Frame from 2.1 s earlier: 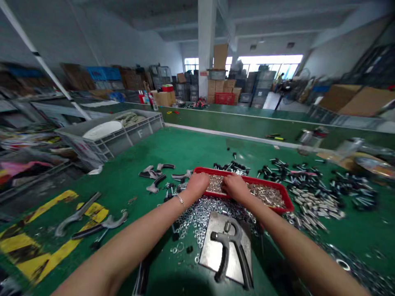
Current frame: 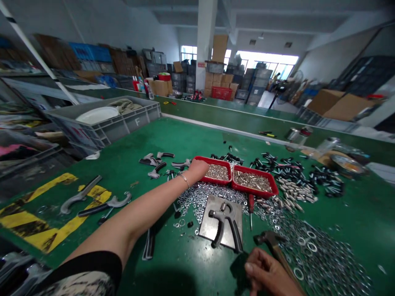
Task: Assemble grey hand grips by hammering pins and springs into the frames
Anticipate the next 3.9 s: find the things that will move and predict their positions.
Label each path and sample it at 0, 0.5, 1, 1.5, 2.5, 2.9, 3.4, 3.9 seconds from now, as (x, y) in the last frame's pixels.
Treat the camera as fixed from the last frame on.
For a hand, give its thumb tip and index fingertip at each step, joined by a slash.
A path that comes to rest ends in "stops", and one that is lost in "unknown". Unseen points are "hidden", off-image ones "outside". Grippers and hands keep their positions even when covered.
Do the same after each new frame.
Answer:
wooden-handled claw hammer: (278, 253) (278, 253) (278, 253) (278, 253) (285, 246) (243, 228) (275, 237) (280, 239)
left hand: (208, 170)/(206, 168) (203, 169)/(205, 171) (207, 189)/(211, 189) (209, 231)/(209, 231) (213, 232)/(215, 235) (208, 221)/(211, 224) (225, 198)/(227, 202) (225, 201)/(225, 203)
right hand: (247, 264)/(250, 270) (236, 216)/(239, 218) (236, 213)/(237, 214) (230, 214)/(230, 216) (286, 261)/(292, 264) (246, 230)/(248, 239) (268, 241)/(261, 253) (266, 245)/(260, 255)

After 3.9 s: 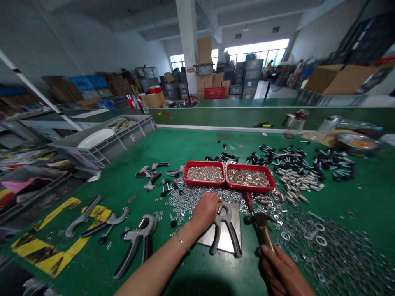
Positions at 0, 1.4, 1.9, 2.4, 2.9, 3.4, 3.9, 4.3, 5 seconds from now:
grey hand grip with black handles: (223, 225) (189, 231) (138, 235) stops
wooden-handled claw hammer: (266, 238) hidden (267, 271) (272, 273) stops
grey grip frame with black handle: (152, 181) (152, 181) (152, 181) (148, 168) (193, 199) (197, 210) (215, 255) (214, 261) (215, 268)
silver threaded sleeve: hidden hidden hidden hidden (305, 202) (261, 236) (235, 257) (236, 272) (236, 270)
left hand: (220, 203)/(221, 205) (179, 223)/(179, 220) (137, 193)/(146, 187) (150, 172)/(149, 168) (193, 203)/(198, 201) (191, 208)/(196, 208) (231, 255)/(231, 249) (228, 262)/(229, 258) (232, 275)/(234, 270)

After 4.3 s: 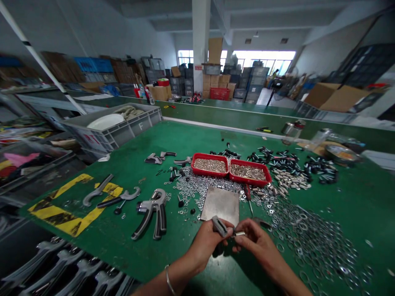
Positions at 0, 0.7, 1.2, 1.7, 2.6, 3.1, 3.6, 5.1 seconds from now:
grey grip frame with black handle: (219, 231) (220, 235) (227, 199) (239, 218) (224, 186) (229, 190) (231, 197) hidden
silver threaded sleeve: (239, 234) (239, 235) (249, 198) (243, 201) (221, 179) (226, 185) (228, 191) hidden
left hand: (233, 229)/(232, 229) (236, 237)/(236, 236) (230, 203)/(229, 193) (252, 233)/(247, 216) (229, 181)/(229, 185) (231, 184)/(231, 190) (235, 193)/(233, 192) unknown
right hand: (238, 237)/(238, 234) (243, 232)/(238, 229) (249, 198)/(249, 196) (243, 202)/(240, 202) (287, 205)/(283, 206) (287, 206)/(285, 208) (242, 198)/(236, 198) (269, 164)/(269, 162)

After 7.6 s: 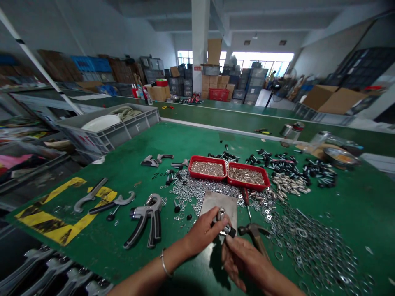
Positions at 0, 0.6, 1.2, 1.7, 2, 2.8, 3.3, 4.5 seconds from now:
wooden-handled claw hammer: (258, 242) (258, 242) (258, 242) (258, 242) (258, 242) (258, 242) hidden (265, 229)
grey grip frame with black handle: (222, 222) (226, 227) (225, 212) (229, 212) (228, 216) (219, 211) stops
silver threaded sleeve: (222, 212) (224, 221) (221, 203) (229, 209) (226, 212) (230, 207) stops
black-knobbed bolt: (231, 233) (234, 237) (235, 220) (233, 218) (231, 221) (224, 221) stops
left hand: (226, 220)/(226, 223) (230, 225)/(229, 227) (227, 206)/(229, 208) (232, 207)/(233, 207) (229, 210)/(231, 211) (241, 178)/(241, 180) (239, 173)/(241, 173) (222, 203)/(221, 207)
right hand: (228, 234)/(224, 255) (236, 228)/(233, 254) (232, 223)/(233, 229) (237, 211)/(233, 226) (237, 216)/(231, 229) unknown

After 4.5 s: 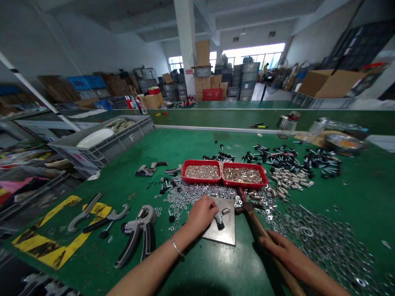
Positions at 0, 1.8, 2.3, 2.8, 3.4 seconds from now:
wooden-handled claw hammer: (262, 233) hidden hidden (256, 225) (256, 225)
grey grip frame with black handle: (217, 217) (216, 215) (218, 249) outside outside
grey hooked grip lever: (84, 214) (86, 206) (28, 231) outside outside
left hand: (217, 207)/(217, 211) (82, 216)/(93, 208) (33, 219)/(36, 214) unknown
right hand: (261, 236)/(258, 239) (227, 213)/(227, 209) unknown

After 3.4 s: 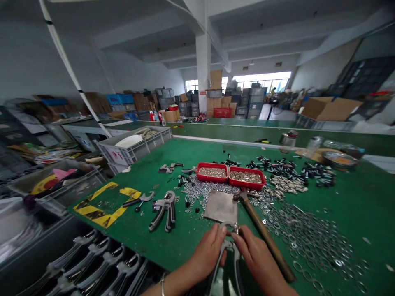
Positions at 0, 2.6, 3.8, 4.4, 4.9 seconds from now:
wooden-handled claw hammer: (260, 227) (260, 227) (251, 210) (242, 195) (251, 206)
grey grip frame with black handle: (236, 255) (223, 201) (225, 205) stops
grey hooked grip lever: (221, 253) (213, 196) (223, 195) stops
left hand: (225, 226)/(229, 236) (220, 171)/(219, 171) (222, 195)/(222, 197) (226, 207)/(226, 199) (224, 208)/(218, 187)
right hand: (235, 235)/(234, 238) (245, 177)/(246, 176) (248, 207)/(255, 209) (241, 197)/(240, 200) (251, 205)/(249, 218)

